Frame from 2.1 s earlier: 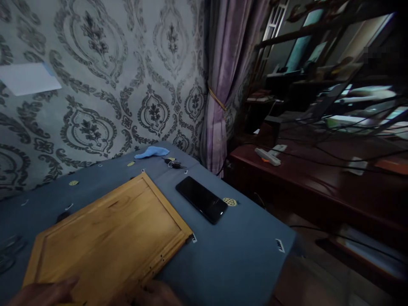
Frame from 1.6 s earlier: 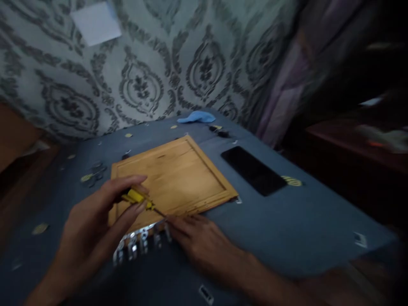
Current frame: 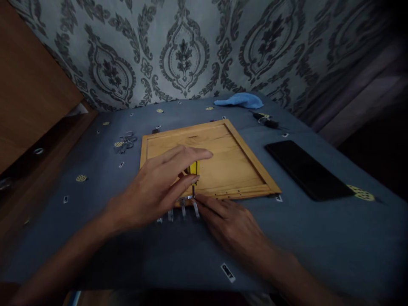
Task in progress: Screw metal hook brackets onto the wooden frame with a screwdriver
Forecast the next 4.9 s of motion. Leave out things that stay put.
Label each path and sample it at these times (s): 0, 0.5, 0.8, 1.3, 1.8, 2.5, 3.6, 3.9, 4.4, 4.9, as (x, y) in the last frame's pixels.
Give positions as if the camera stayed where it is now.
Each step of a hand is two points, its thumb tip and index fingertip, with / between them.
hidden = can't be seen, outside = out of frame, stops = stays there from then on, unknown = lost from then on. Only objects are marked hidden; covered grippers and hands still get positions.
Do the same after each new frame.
left hand: (193, 175)/(215, 158) (195, 176)/(216, 159) (196, 175)/(215, 158) (196, 175)/(214, 155) (189, 172)/(208, 151) (194, 174)/(207, 155) (192, 173)/(207, 153) (194, 172)/(207, 155) (184, 168)/(200, 147) (192, 173)/(210, 156)

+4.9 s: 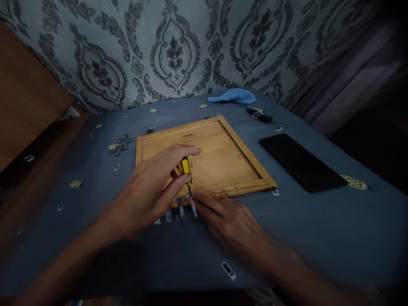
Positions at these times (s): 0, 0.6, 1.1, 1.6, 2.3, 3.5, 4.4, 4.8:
left hand: (186, 173)/(204, 154) (192, 175)/(199, 155) (193, 174)/(200, 153) (190, 173)/(200, 155) (186, 172)/(198, 156) (191, 175)/(203, 156) (188, 173)/(200, 158) (196, 178)/(203, 161)

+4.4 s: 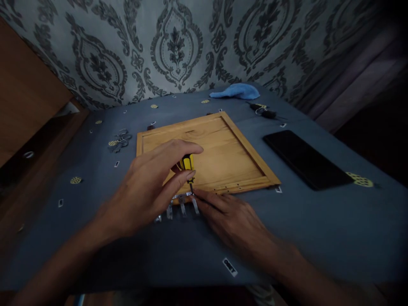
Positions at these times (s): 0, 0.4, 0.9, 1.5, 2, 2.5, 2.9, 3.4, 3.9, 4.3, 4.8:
left hand: (191, 169)/(203, 154) (198, 175)/(206, 156) (197, 173)/(204, 154) (192, 172)/(208, 155) (187, 171)/(201, 151) (187, 172)/(204, 159) (191, 170)/(207, 159) (190, 171)/(208, 155) (194, 173)/(211, 158) (198, 174)/(207, 157) (187, 170)/(203, 147)

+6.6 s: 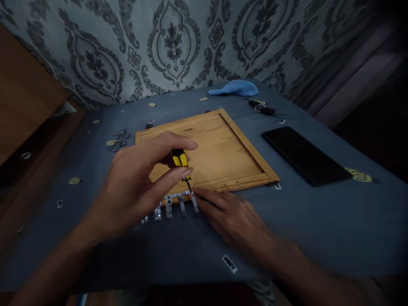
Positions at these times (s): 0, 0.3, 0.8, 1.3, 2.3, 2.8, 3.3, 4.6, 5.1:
yellow and black screwdriver: (183, 166) (187, 168) (187, 171) (189, 172) (190, 170) (193, 172) (178, 157) (192, 172) (191, 173)
left hand: (187, 169)/(194, 149) (192, 170)/(203, 157) (196, 172)/(203, 157) (194, 172)/(205, 154) (195, 173)/(200, 157) (194, 175)/(208, 160) (185, 161)/(190, 138) (193, 174)/(202, 163) (200, 174)/(200, 168)

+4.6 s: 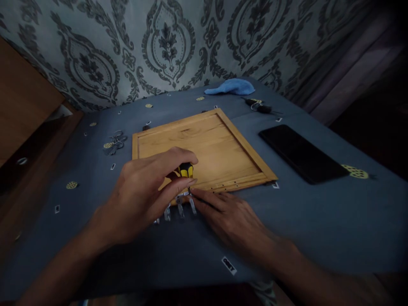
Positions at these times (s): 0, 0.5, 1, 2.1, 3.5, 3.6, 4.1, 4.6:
yellow and black screwdriver: (187, 175) (186, 176) (183, 174) (183, 176) (181, 173) (180, 173) (179, 166) (172, 179)
left hand: (189, 177)/(197, 166) (195, 177)/(195, 171) (190, 176)/(190, 165) (190, 177)/(189, 170) (187, 175)/(185, 159) (187, 174)/(185, 160) (177, 159)/(166, 159) (168, 178)/(168, 181)
right hand: (209, 207)/(187, 199) (205, 208)/(187, 200) (207, 207)/(188, 200) (207, 207)/(189, 201) (210, 211)/(192, 204) (210, 211)/(191, 205) (217, 211)/(189, 205) (213, 210)/(188, 206)

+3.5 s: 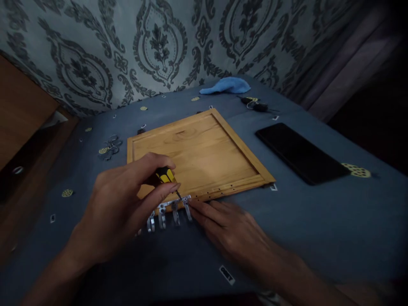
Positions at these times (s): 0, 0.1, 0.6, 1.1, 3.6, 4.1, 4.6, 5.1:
yellow and black screwdriver: (170, 181) (169, 180) (173, 171) (167, 185) (176, 181) stops
left hand: (175, 184)/(172, 167) (174, 183)/(172, 168) (168, 164)/(158, 164) (160, 184)/(160, 187) unknown
right hand: (204, 217)/(186, 209) (205, 217)/(185, 211) (213, 216)/(184, 211) (208, 215)/(182, 212) (110, 164)/(109, 159) (111, 164)/(111, 158) (119, 161)/(119, 155) (149, 153)/(152, 153)

